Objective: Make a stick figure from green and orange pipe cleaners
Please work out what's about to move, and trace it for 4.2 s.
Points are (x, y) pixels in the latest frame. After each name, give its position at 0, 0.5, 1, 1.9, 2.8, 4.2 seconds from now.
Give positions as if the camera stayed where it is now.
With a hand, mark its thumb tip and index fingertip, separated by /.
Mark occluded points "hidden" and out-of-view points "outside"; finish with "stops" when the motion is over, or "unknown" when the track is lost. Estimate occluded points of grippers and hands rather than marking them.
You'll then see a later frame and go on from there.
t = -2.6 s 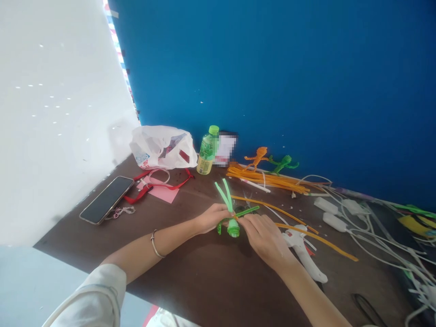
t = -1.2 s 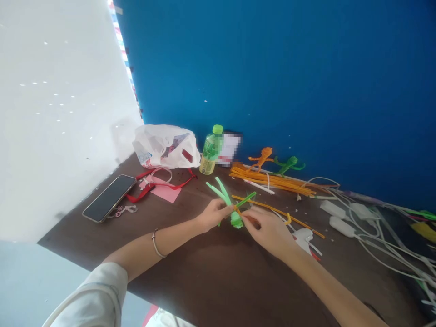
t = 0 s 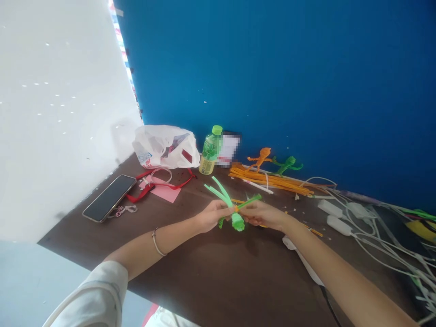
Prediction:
green pipe cleaner stick figure: (234, 211) (229, 207) (235, 223) (232, 218) stops
orange pipe cleaner: (267, 216) (283, 211) (244, 219) (269, 239) (242, 215) (239, 216)
left hand: (235, 209)/(233, 215) (233, 204)/(228, 209) (241, 226)/(238, 228) (238, 219)/(231, 221) (238, 218)/(237, 221) (239, 221)/(236, 224)
right hand: (239, 210)/(246, 218) (249, 212)/(244, 215) (239, 212)/(243, 218) (244, 211)/(242, 211) (238, 207)/(237, 207) (235, 208)/(238, 212)

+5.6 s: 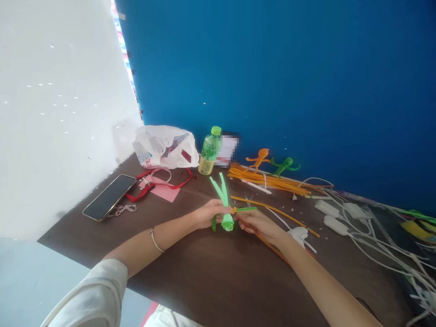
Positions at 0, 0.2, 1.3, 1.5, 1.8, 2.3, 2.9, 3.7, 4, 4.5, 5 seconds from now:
orange pipe cleaner: (260, 236) (240, 217) (239, 210) (239, 209) (239, 210) (233, 210) (237, 209) (239, 209) (235, 209) (244, 208) (239, 208)
left hand: (233, 211)/(230, 213) (231, 205)/(228, 208) (236, 214)/(233, 217) (237, 214)/(236, 217) (239, 217)/(237, 220) (231, 202)/(229, 206) (235, 217)/(233, 218) (236, 220)/(233, 220) (231, 208)/(227, 210) (234, 217)/(231, 218) (231, 206)/(227, 208)
right hand: (237, 212)/(236, 223) (238, 213)/(242, 228) (239, 201)/(239, 212) (237, 199)/(240, 210) (238, 200)/(240, 211) (234, 213)/(236, 226) (240, 198)/(238, 204) (244, 200)/(241, 206) (237, 209)/(237, 218) (247, 203)/(246, 210) (242, 210)/(245, 225)

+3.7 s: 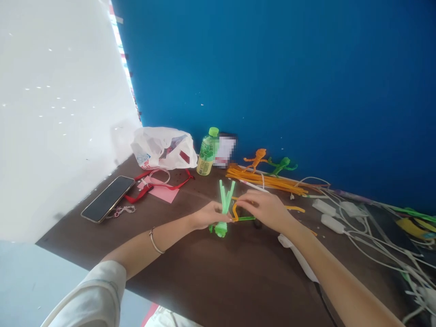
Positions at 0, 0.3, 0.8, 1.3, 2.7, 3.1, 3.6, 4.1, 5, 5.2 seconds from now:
green pipe cleaner stick figure: (223, 216) (220, 209) (222, 215) (219, 206) (221, 221) (220, 212) (222, 222) (216, 209) (217, 213) (219, 220)
left hand: (234, 219)/(231, 219) (229, 207)/(225, 209) (232, 217)/(229, 218) (228, 205)/(225, 208) (233, 217)/(232, 219) (230, 205)/(230, 208) (238, 221)/(237, 222) (228, 201)/(226, 203) (231, 207)/(228, 207) (235, 220)/(233, 219)
right hand: (241, 200)/(239, 206) (235, 208)/(235, 217) (245, 203)/(244, 209) (239, 210)/(242, 224) (232, 198)/(233, 205) (244, 215)/(246, 225) (236, 201)/(236, 208) (242, 216)/(248, 228) (245, 208)/(246, 215) (243, 196)/(241, 202)

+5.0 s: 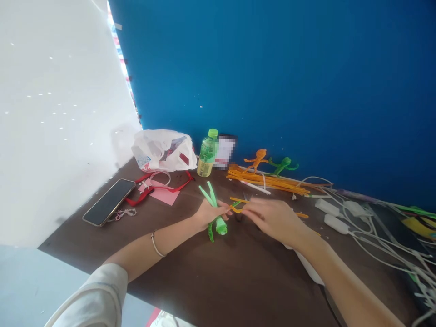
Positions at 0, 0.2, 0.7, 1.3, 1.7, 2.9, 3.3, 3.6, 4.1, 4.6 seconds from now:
green pipe cleaner stick figure: (217, 214) (219, 222) (216, 213) (217, 211) (219, 222) (216, 213) (215, 218) (215, 219) (216, 224) (214, 218)
left hand: (231, 208)/(228, 209) (235, 221)/(233, 220) (230, 205)/(227, 207) (229, 203)/(226, 205) (235, 221)/(232, 219) (229, 204)/(225, 205) (234, 210)/(237, 207) (234, 210)/(233, 211) (238, 223)/(235, 223) (232, 207)/(229, 210)
right hand: (245, 210)/(246, 217) (243, 198)/(241, 203) (247, 218)/(250, 227) (243, 213)/(246, 223) (244, 200)/(242, 205) (244, 211)/(245, 221) (245, 221)/(254, 233) (245, 225)/(253, 236) (245, 202)/(242, 209) (246, 221)/(251, 230)

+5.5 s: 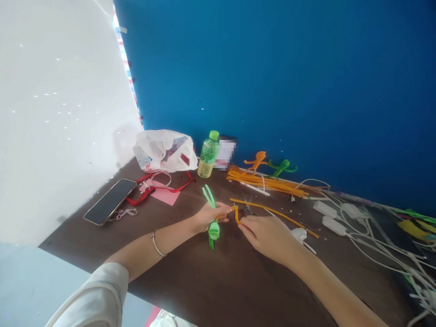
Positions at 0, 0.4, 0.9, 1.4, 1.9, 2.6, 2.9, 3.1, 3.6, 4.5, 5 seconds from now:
green pipe cleaner stick figure: (214, 218) (214, 223) (215, 222) (215, 224) (215, 220) (218, 224) (217, 220) (217, 220) (217, 220) (222, 226) (222, 222)
orange pipe cleaner: (236, 213) (240, 218) (237, 214) (236, 219) (233, 211) (237, 218) (236, 212) (235, 214) (237, 212) (241, 221) (237, 213)
left hand: (233, 209)/(230, 210) (237, 223)/(234, 223) (236, 216)/(232, 219) (238, 221)/(232, 223) (234, 209)/(229, 214) (238, 221)/(235, 223) (235, 212)/(232, 213) (236, 213)/(231, 214) (234, 213)/(231, 215) (238, 223)/(237, 222) (236, 218)/(230, 208)
right hand: (243, 224)/(248, 234) (247, 207)/(247, 214) (239, 216)/(236, 226) (245, 214)/(241, 218) (240, 225)/(241, 230) (239, 209)/(238, 218) (238, 222)/(235, 227) (245, 226)/(237, 224) (238, 210)/(236, 218) (240, 211)/(239, 220) (239, 214)/(239, 227)

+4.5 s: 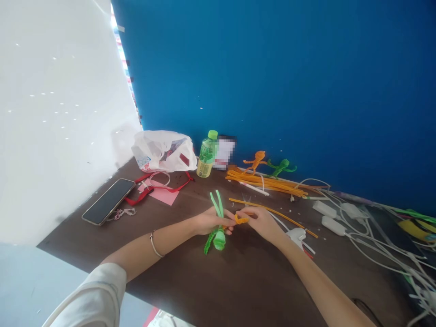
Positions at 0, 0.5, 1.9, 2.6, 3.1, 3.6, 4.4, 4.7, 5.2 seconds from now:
green pipe cleaner stick figure: (220, 226) (221, 222) (221, 221) (225, 225) (223, 223) (222, 217) (228, 215) (229, 220) (230, 226)
orange pipe cleaner: (239, 221) (236, 213) (233, 215) (242, 217) (232, 220) (238, 209) (241, 219) (242, 223) (249, 233)
left hand: (236, 223)/(235, 222) (234, 217)/(229, 207) (234, 216)/(223, 211) (234, 223)/(227, 215) (235, 222)/(222, 214) (230, 213)/(217, 209) (232, 214)/(237, 215) (235, 220)/(238, 219) (238, 227)/(237, 224)
right hand: (239, 211)/(238, 220) (237, 214)/(237, 227) (240, 215)/(236, 220) (236, 220)/(237, 226) (241, 222)/(235, 226) (233, 213)/(231, 217) (247, 225)/(238, 223) (245, 228)/(237, 227) (238, 220)/(239, 227)

